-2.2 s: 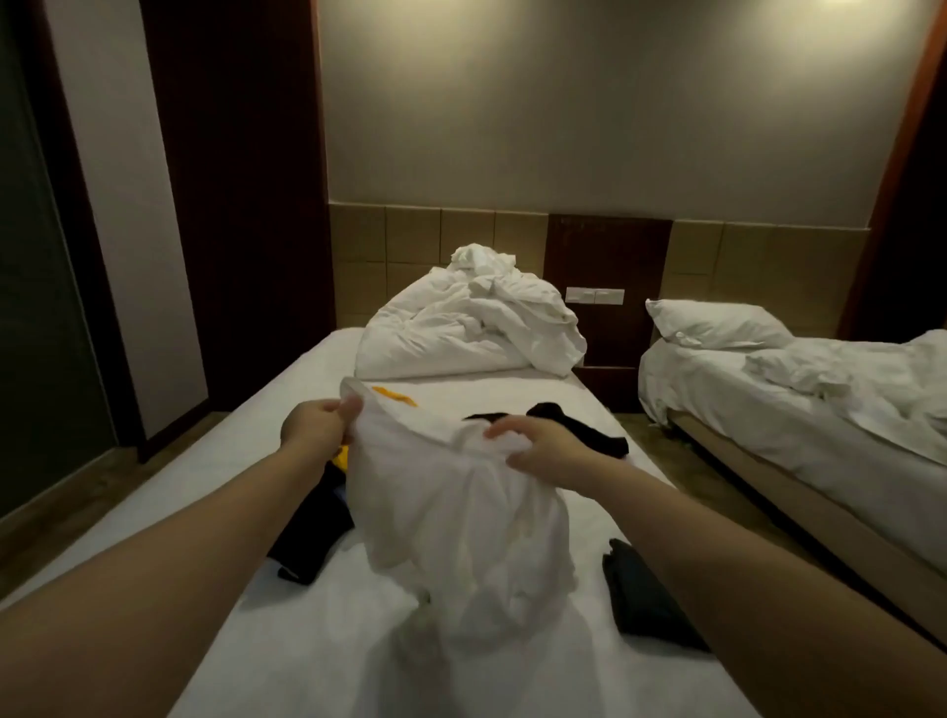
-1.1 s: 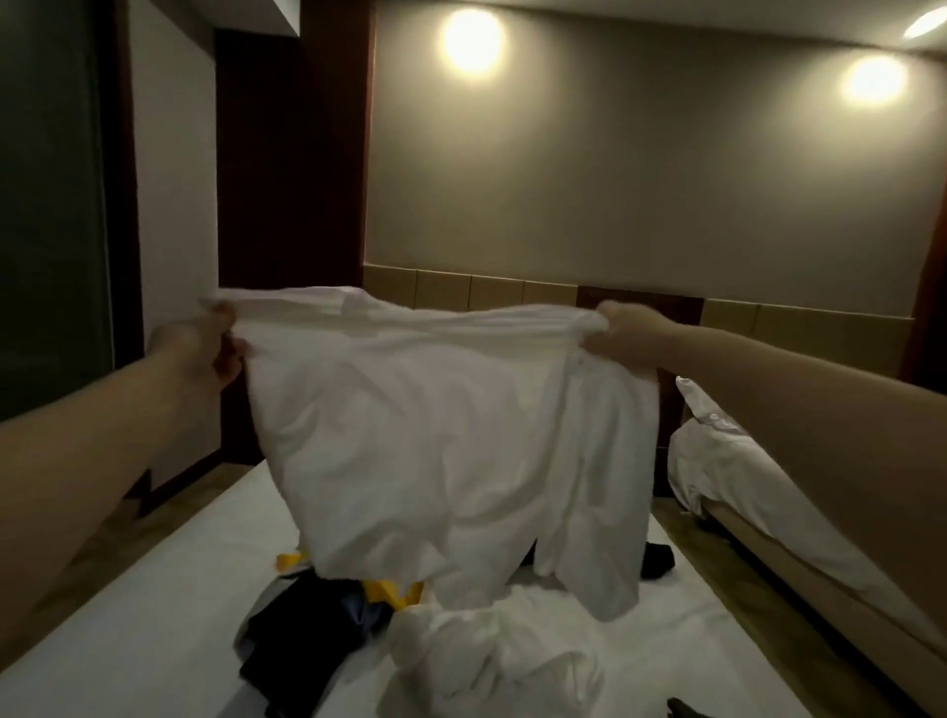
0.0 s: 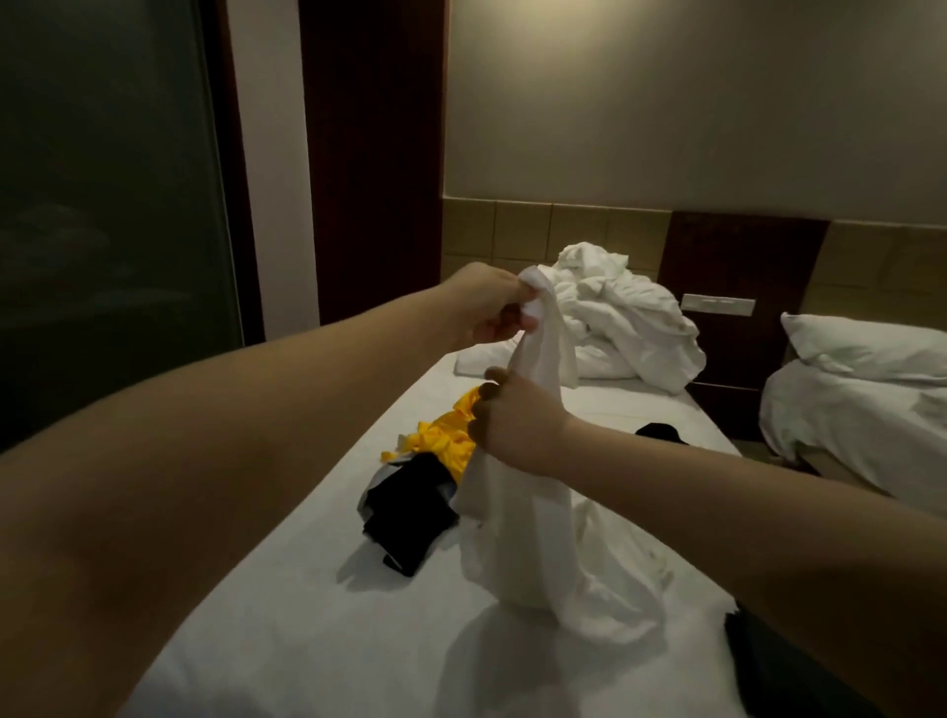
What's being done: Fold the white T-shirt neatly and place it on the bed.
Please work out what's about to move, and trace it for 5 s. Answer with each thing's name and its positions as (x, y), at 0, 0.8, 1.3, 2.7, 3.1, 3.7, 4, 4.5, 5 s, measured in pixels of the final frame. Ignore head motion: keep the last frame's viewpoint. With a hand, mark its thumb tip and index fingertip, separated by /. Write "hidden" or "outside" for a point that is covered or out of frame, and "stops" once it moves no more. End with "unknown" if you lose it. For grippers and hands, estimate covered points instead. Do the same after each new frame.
white T-shirt: (533, 496) (557, 705) outside outside (820, 691) outside outside outside outside
left hand: (534, 289)/(536, 301) (553, 289)/(563, 348) (943, 16)/(772, 151) unknown
right hand: (526, 456)/(514, 450) (769, 104)/(758, 175) outside unknown

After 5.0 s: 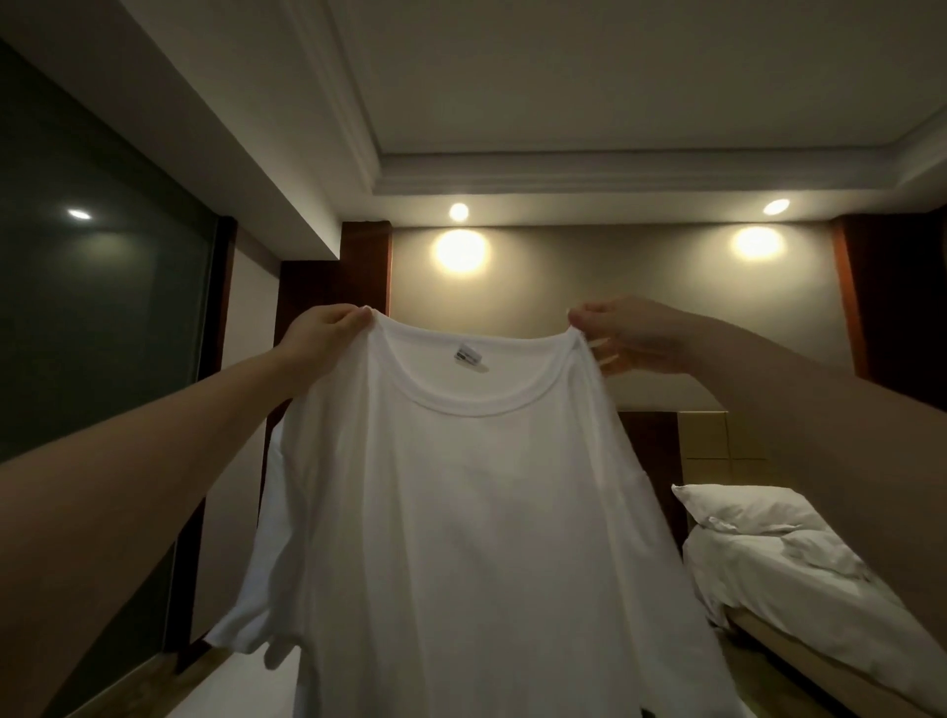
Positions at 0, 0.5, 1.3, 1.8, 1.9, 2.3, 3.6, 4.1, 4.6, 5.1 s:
white T-shirt: (473, 540) (456, 532) (470, 536) (470, 537) (473, 529) (468, 536) (491, 579) (482, 564) (526, 533) (558, 525)
left hand: (371, 307)/(378, 325) (368, 304)/(377, 323) (414, 305)/(412, 318) (382, 306)/(391, 319) (397, 293)/(410, 307) (399, 321)/(402, 338) (515, 374)/(524, 384) (500, 358)/(505, 351) (512, 343)/(501, 368) (520, 391)/(514, 395)
right hand: (564, 314)/(554, 330) (549, 326)/(540, 320) (579, 344)/(575, 342) (586, 342)/(596, 356) (578, 340)/(594, 369) (604, 328)/(608, 341) (524, 365)/(513, 375) (502, 339)/(503, 350) (508, 264)/(517, 270) (542, 268)/(554, 275)

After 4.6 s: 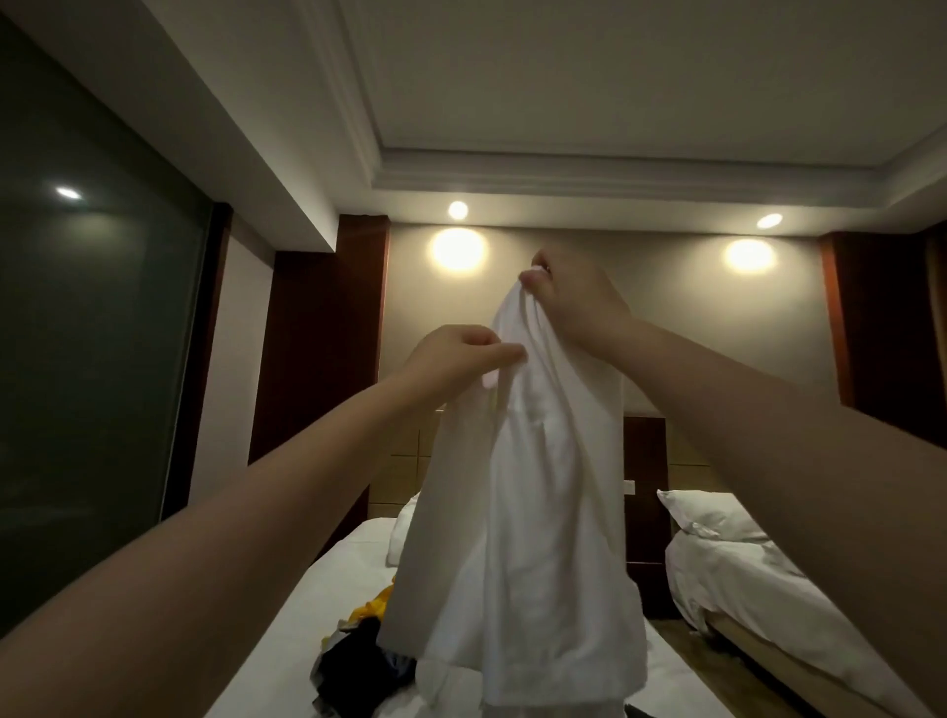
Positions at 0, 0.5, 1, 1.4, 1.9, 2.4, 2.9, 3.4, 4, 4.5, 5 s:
white T-shirt: (533, 533) (563, 526) (575, 533) (568, 528) (562, 536) (553, 539) (574, 554) (583, 558) (506, 508) (558, 546) (537, 631)
left hand: (526, 344)/(514, 368) (531, 392)/(525, 395) (566, 419)/(568, 421) (530, 399)/(539, 406) (505, 394)/(525, 399) (528, 402)/(516, 409) (514, 482)/(514, 478) (510, 510)/(502, 520) (418, 361)/(410, 378) (444, 357)/(449, 375) (442, 523)/(447, 526)
right hand: (523, 265)/(530, 271) (556, 270)/(566, 278) (558, 280)/(567, 289) (582, 290)/(589, 300) (575, 291)/(582, 300) (576, 296)/(584, 305) (574, 308)/(581, 316) (586, 322)/(593, 333) (596, 312)/(608, 317) (597, 315)/(608, 315) (646, 512)/(621, 527)

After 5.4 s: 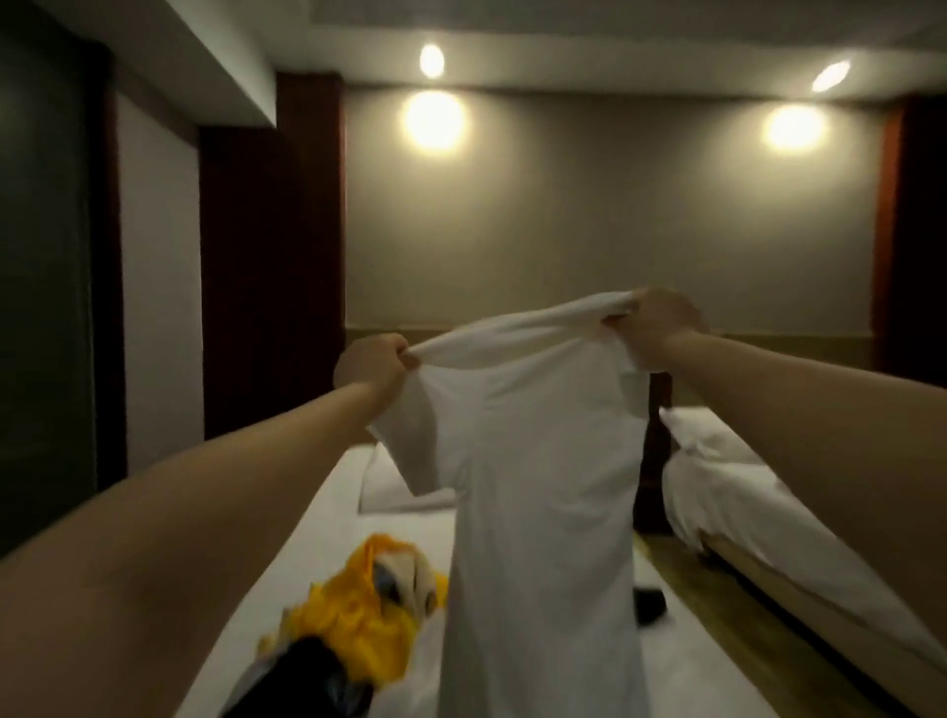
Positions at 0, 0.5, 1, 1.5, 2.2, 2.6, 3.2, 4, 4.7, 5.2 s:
white T-shirt: (540, 496) (488, 373) outside outside outside outside outside outside outside outside
left hand: (415, 351)/(410, 366) (381, 327)/(372, 333) outside outside outside outside unknown
right hand: (601, 314)/(612, 318) (591, 309)/(601, 292) outside unknown

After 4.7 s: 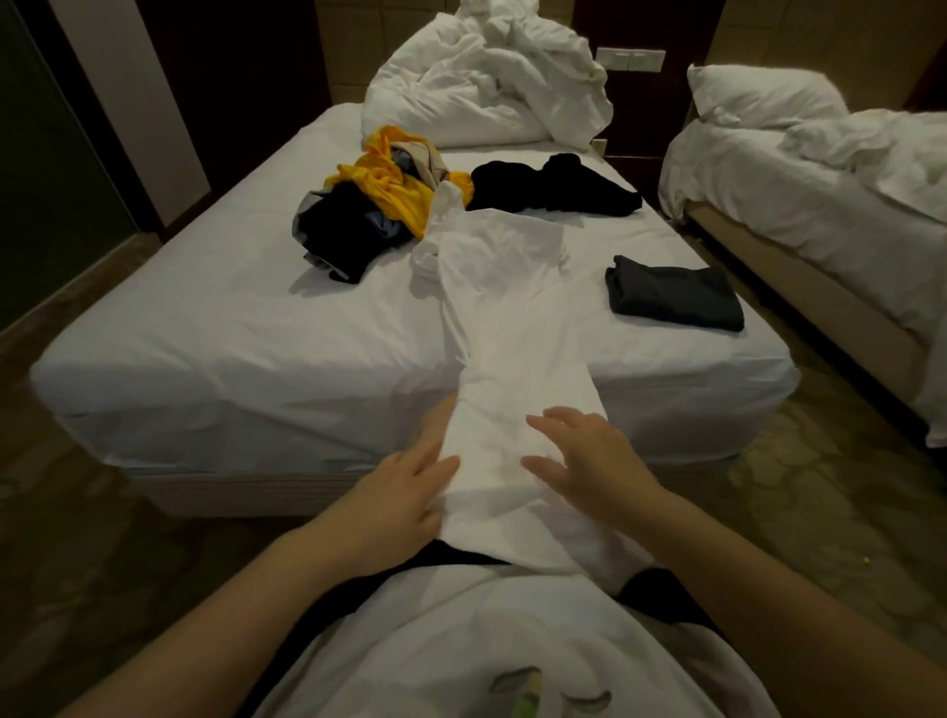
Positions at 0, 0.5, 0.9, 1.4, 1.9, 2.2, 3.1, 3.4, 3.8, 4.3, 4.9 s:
white T-shirt: (521, 385) (529, 394) (528, 390) (521, 428) (524, 465) (531, 396) (506, 364) (505, 350) (507, 363) (509, 361) (511, 357)
left hand: (443, 503)/(456, 457) (446, 535)/(483, 497) (441, 505)/(456, 499) (437, 540)/(432, 544) (452, 506)/(461, 518) (451, 349)/(468, 339) (472, 323)/(480, 338) (476, 309)/(489, 327) (488, 321)/(492, 334) (470, 297)/(491, 318) (476, 334)/(480, 352)
right hand: (522, 452)/(523, 405) (582, 562)/(567, 536) (630, 536)/(596, 516) (644, 549)/(625, 563) (634, 491)/(648, 498) (595, 313)/(591, 320) (530, 305)/(535, 288) (545, 272)/(548, 265) (548, 322)/(572, 308) (559, 345)/(572, 343) (576, 380)/(594, 354)

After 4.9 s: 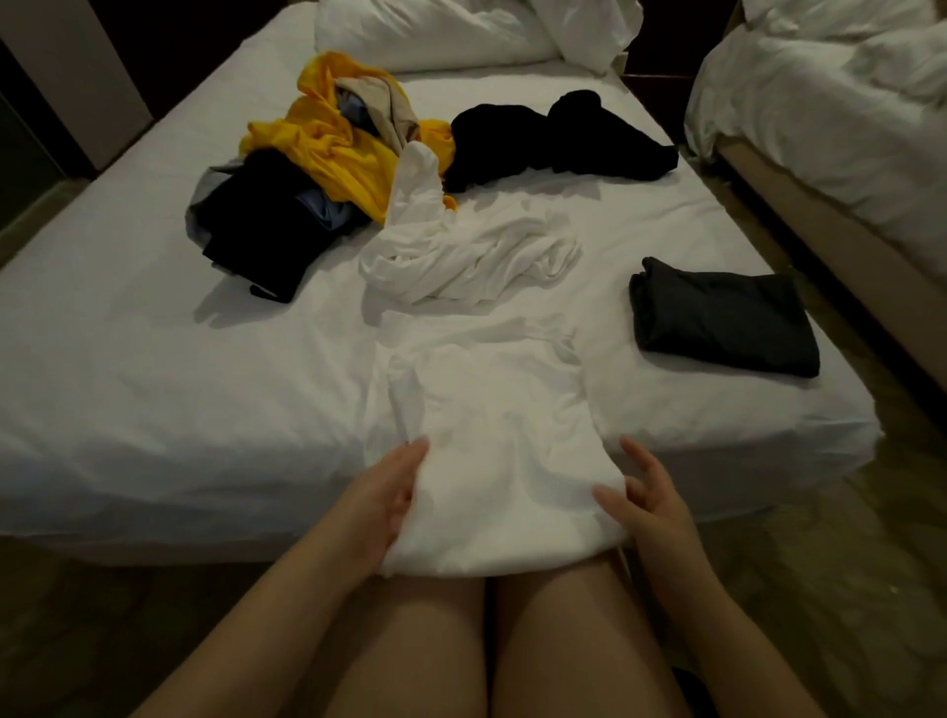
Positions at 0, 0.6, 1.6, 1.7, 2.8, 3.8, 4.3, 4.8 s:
white T-shirt: (496, 452) (480, 475) (487, 466) (482, 463) (480, 447) (479, 455) (476, 471) (478, 436)
left hand: (441, 432)/(450, 440) (391, 524)/(385, 485) (431, 371)/(411, 372) (423, 358)/(420, 351) (407, 462)/(407, 450) (385, 562)/(377, 573) (367, 562)/(369, 574) (350, 471)/(333, 461)
right hand: (588, 488)/(615, 437) (650, 512)/(667, 476) (544, 352)/(570, 344) (548, 340)/(554, 353) (551, 458)/(542, 463) (595, 565)/(595, 568) (608, 576)/(610, 621) (645, 457)/(622, 497)

